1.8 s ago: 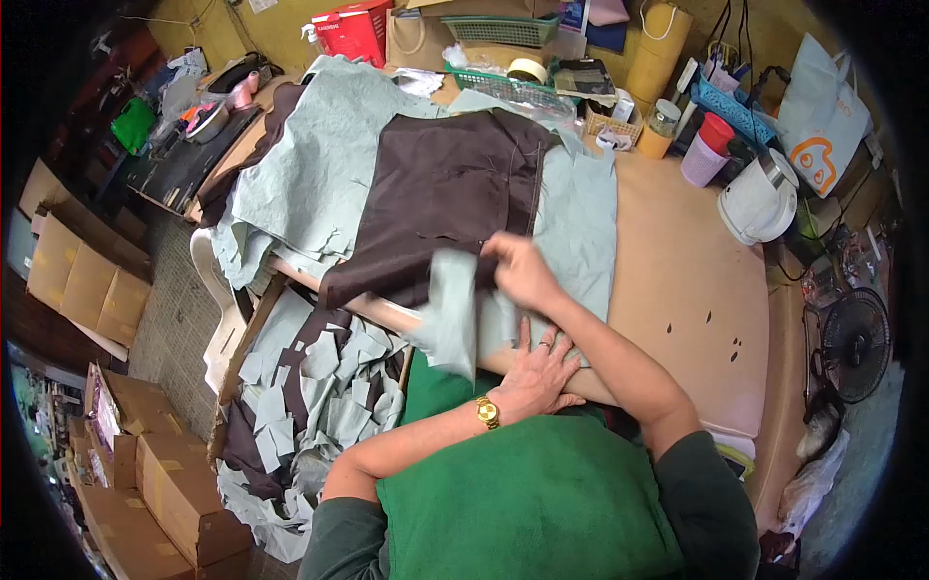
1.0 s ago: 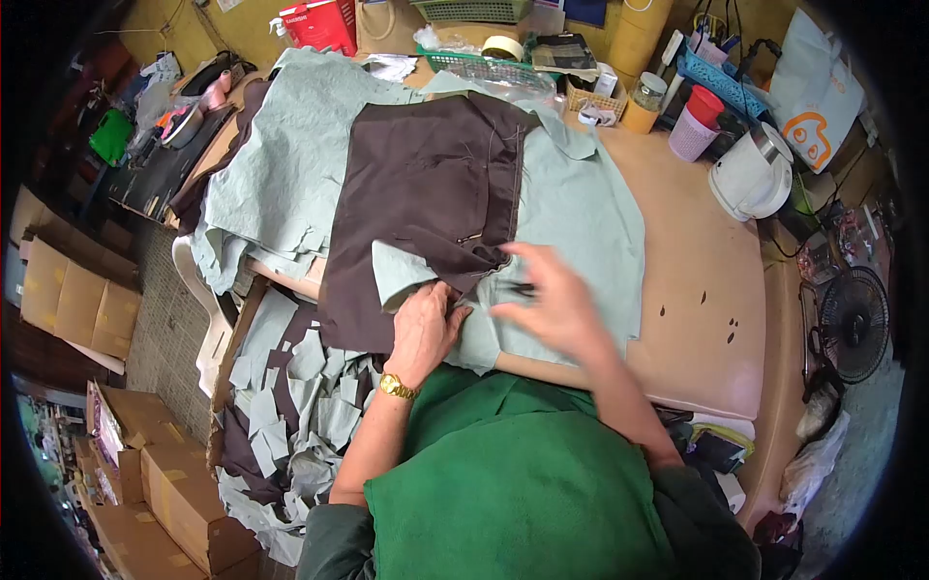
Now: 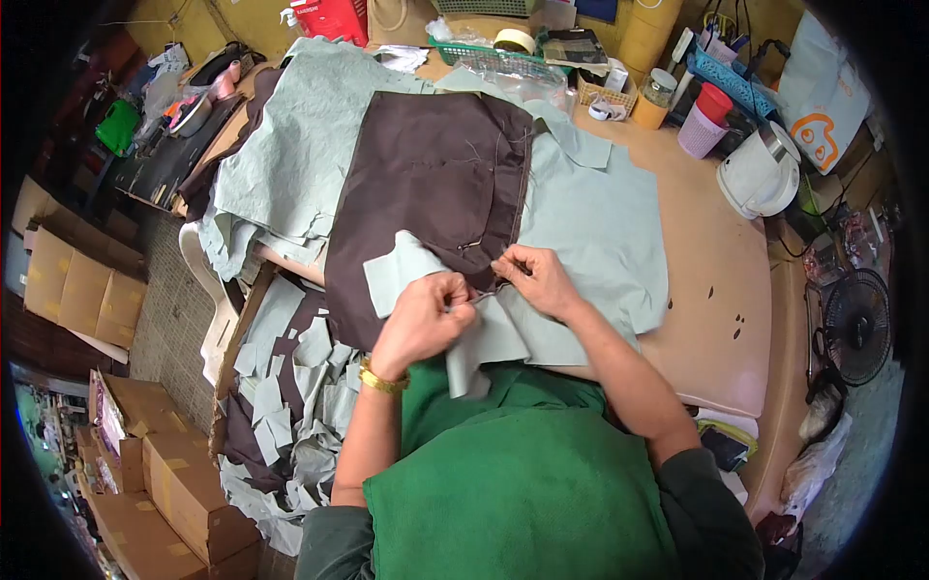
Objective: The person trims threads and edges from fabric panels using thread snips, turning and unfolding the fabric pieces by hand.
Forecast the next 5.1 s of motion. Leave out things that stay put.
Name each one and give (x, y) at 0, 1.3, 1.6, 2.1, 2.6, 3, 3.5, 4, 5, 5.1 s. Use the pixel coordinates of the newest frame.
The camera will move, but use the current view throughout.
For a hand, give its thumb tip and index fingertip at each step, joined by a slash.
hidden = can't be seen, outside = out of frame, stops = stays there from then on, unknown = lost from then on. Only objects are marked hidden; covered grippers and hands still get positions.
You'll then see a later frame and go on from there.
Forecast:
brown and pale green sewn fabric panel: (496, 225) (501, 232) (505, 236) (517, 244) (516, 248) (518, 251) (519, 254) (514, 265) (511, 297) (512, 299)
black thread snips: (520, 267) hidden (542, 300) (536, 311) (542, 324) (535, 333) (531, 332) (579, 319) (618, 228) (639, 206)
left hand: (463, 306)/(454, 311) (494, 336)/(481, 300) (492, 313)/(491, 308) (511, 340)/(521, 330) (507, 348)/(519, 316) (511, 351)/(523, 315) (515, 355)/(523, 318) (472, 383)/(485, 346) (538, 270)/(544, 223) (537, 271)/(539, 238)
right hand: (493, 266)/(505, 273) (506, 320)/(497, 312) (523, 302)/(519, 290) (510, 324)/(517, 306) (546, 334)/(549, 314) (543, 345)/(545, 327) (548, 340)/(544, 328) (569, 325)/(574, 305) (595, 238)/(591, 228) (610, 215)/(599, 202)

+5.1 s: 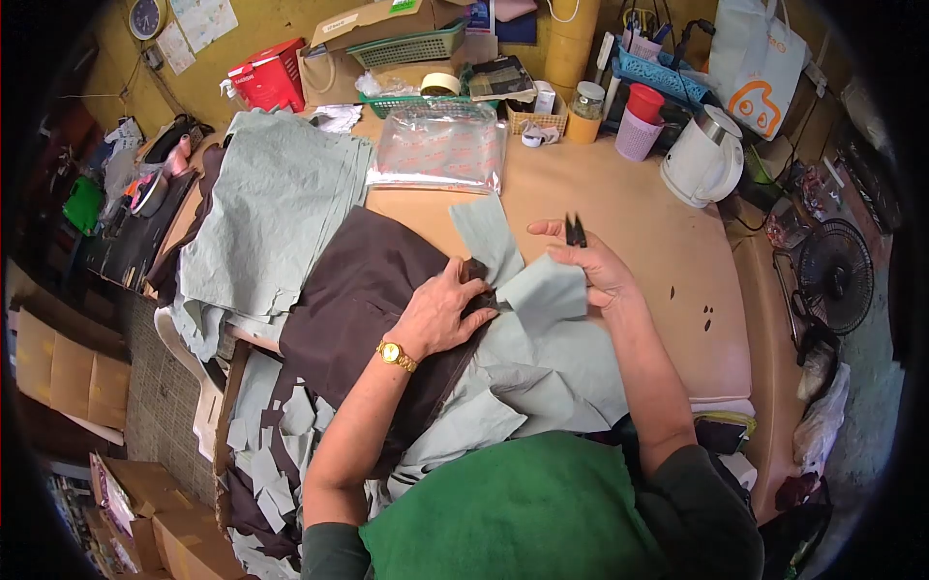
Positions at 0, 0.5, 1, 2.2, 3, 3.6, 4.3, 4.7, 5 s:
brown and pale green sewn fabric panel: (467, 348) (478, 348) (489, 366) (469, 363) (467, 347) (460, 354) (467, 383) (473, 387) (480, 382)
black thread snips: (575, 233) (561, 213) (547, 195) (521, 326) (548, 292) (487, 285) (509, 271) (520, 322) (541, 315)
left hand: (488, 316)/(485, 283) (491, 321)/(479, 311) (506, 339)/(514, 309) (484, 310)/(500, 298) (467, 286)/(473, 265) (492, 284)/(491, 281) (489, 360)/(487, 347) (483, 352)/(464, 307) (485, 356)/(466, 333)
right hand: (546, 249)/(535, 238) (563, 215)/(551, 216) (547, 204)/(530, 209) (493, 339)/(504, 338) (517, 289)/(520, 282) (463, 286)/(481, 288) (475, 269)/(481, 279) (489, 330)/(494, 320) (502, 334)/(509, 332)

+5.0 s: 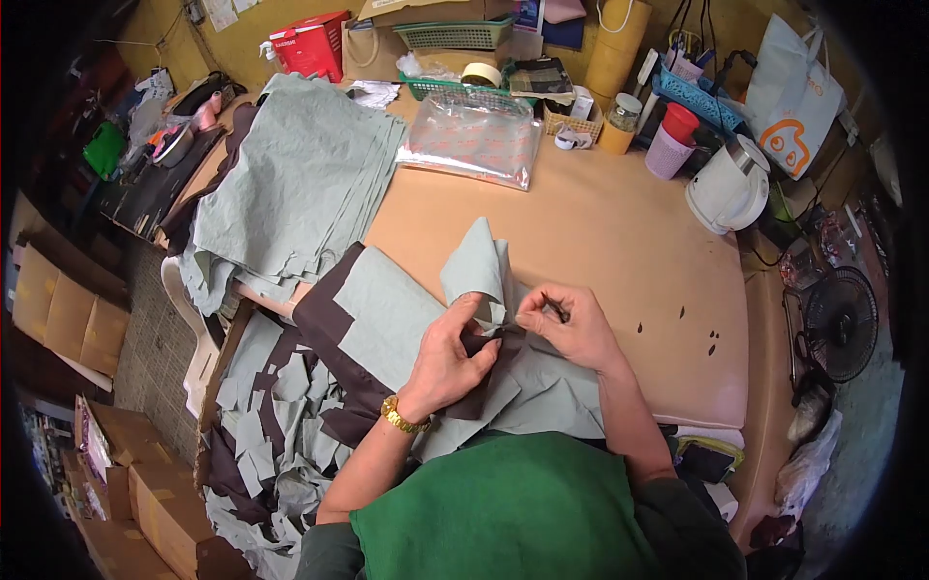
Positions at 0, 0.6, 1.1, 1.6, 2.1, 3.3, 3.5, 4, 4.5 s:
brown and pale green sewn fabric panel: (486, 370) (490, 376) (477, 389) (480, 389) (482, 395) (466, 390) (466, 390) (483, 391) (479, 395)
black thread snips: (556, 310) (530, 304) (539, 320) (541, 334) (523, 326) (515, 335) (514, 336) (558, 336) (534, 328)
left hand: (494, 344)/(479, 318) (502, 334)/(478, 331) (500, 349)/(500, 326) (501, 346)/(504, 318) (502, 352)/(507, 317) (501, 351)/(511, 318) (501, 349)/(512, 319) (505, 351)/(513, 309) (502, 353)/(509, 310)
right hand: (515, 323)/(523, 323) (498, 304)/(511, 312) (500, 320)/(510, 319) (521, 349)/(529, 327) (534, 331)/(526, 316) (535, 338)/(522, 331) (535, 335)/(524, 330) (527, 344)/(536, 318) (524, 373)/(513, 359)

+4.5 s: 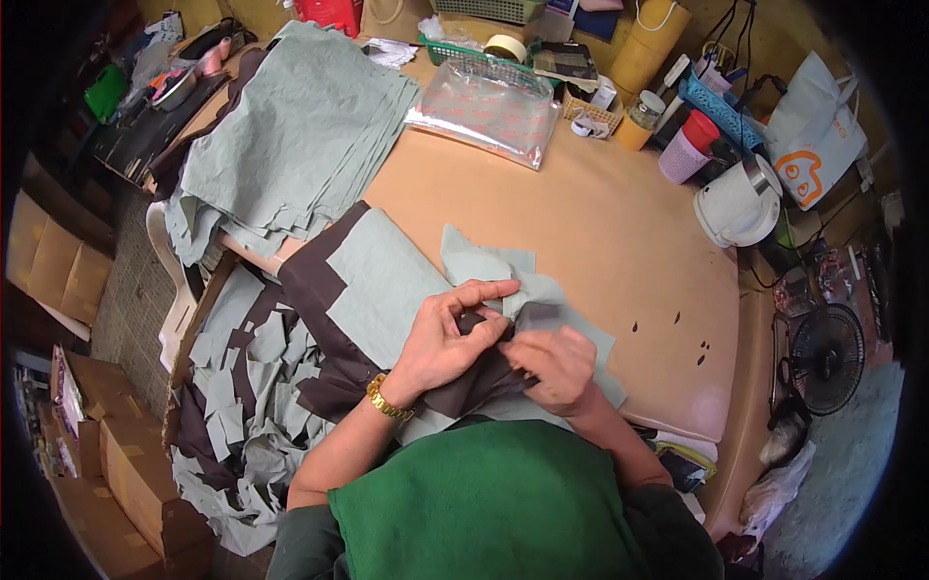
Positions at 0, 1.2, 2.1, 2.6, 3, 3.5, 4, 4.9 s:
brown and pale green sewn fabric panel: (467, 377) (463, 383) (444, 279) (492, 215) (440, 246) (425, 250) (435, 224) (386, 234)
black thread snips: (537, 313) (520, 327) (553, 352) (721, 81) (680, 164) (627, 249) (634, 250) hidden
left hand: (501, 336)/(514, 291) (508, 339)/(521, 302) (471, 139)/(469, 75) (300, 279)/(280, 146) (399, 324)/(372, 253) (521, 314)/(503, 285) (293, 181)/(331, 166) (307, 289)/(279, 278)
right hand: (520, 359)/(512, 343) (542, 331)/(530, 319) (492, 368)/(525, 290) (682, 79)/(676, 75) (573, 21)/(563, 12) (599, 245)/(590, 249) (616, 230)/(599, 218) (391, 155)/(377, 145)

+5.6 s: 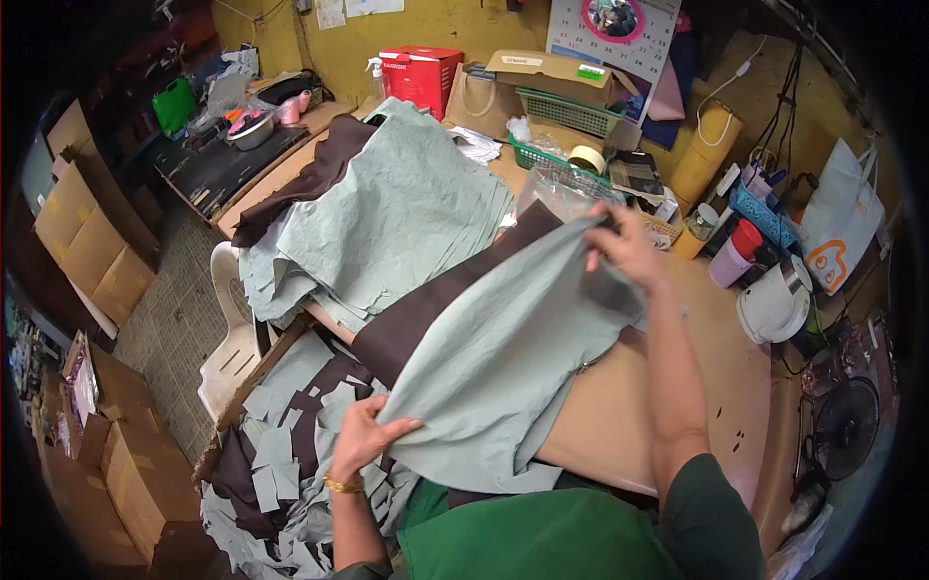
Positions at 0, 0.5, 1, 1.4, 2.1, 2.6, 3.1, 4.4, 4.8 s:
brown and pale green sewn fabric panel: (486, 341) (405, 124) (539, 307) (552, 320) (561, 323) (560, 331) (563, 331) (551, 340) (548, 340)
black thread snips: (608, 220) hidden hidden hidden (575, 338) hidden hidden (551, 427) (541, 428)
left hand: (421, 425)/(407, 412) (204, 270)/(211, 125) (601, 462)/(601, 418) (617, 467)/(627, 431) (529, 379)/(535, 366) (495, 408)/(510, 385) (536, 396)/(530, 386) (531, 432)/(521, 392) (531, 428)/(515, 388)
right hand: (586, 232)/(588, 227) (723, 23)/(711, 16) (694, 275)/(695, 268) (538, 359)/(537, 355) (555, 337)/(560, 351) (538, 360)/(544, 370) (539, 357)/(547, 369) (546, 423)/(540, 414) (546, 418)/(544, 415)

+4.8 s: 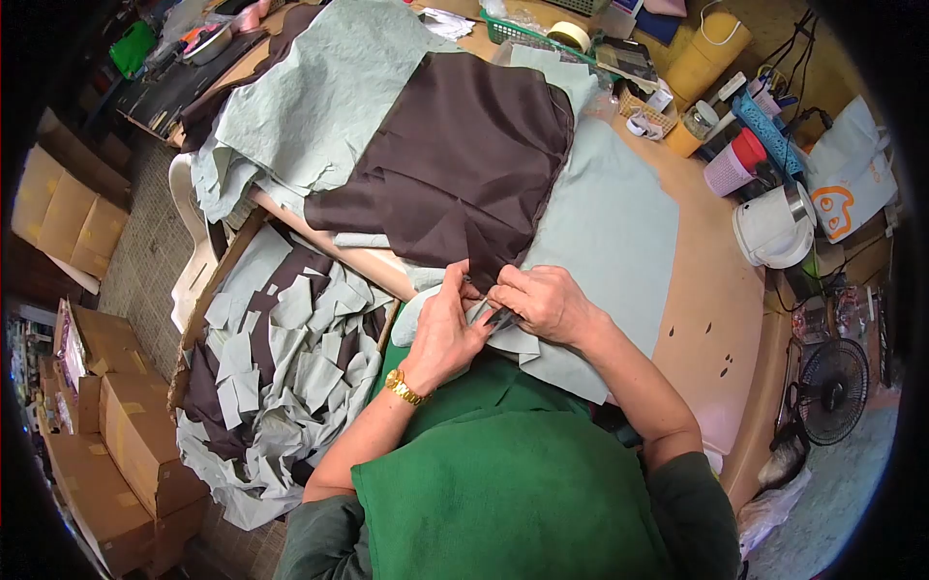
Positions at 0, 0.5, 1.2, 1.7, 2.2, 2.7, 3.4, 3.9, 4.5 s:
brown and pale green sewn fabric panel: (511, 210) (512, 214) (507, 237) (508, 240) (510, 239) (516, 235) (531, 247) (542, 244) (541, 248)
black thread snips: (501, 316) (494, 315) (515, 325) (509, 346) (505, 353) (505, 346) (577, 307) (554, 301) (551, 303)
left hand: (490, 316)/(471, 266) (489, 327)/(468, 276) (483, 341)/(456, 309) (478, 341)/(455, 297) (483, 341)/(458, 317) (483, 350)/(461, 341) (506, 350)/(504, 348) (521, 350)/(528, 339) (503, 338)/(497, 332)
right hand: (506, 303)/(504, 299) (498, 298)/(496, 292) (516, 324)/(487, 312) (505, 331)/(499, 323) (507, 329)/(504, 322) (509, 324)/(503, 315) (556, 315)/(557, 299) (528, 300)/(541, 303) (528, 302)/(535, 301)

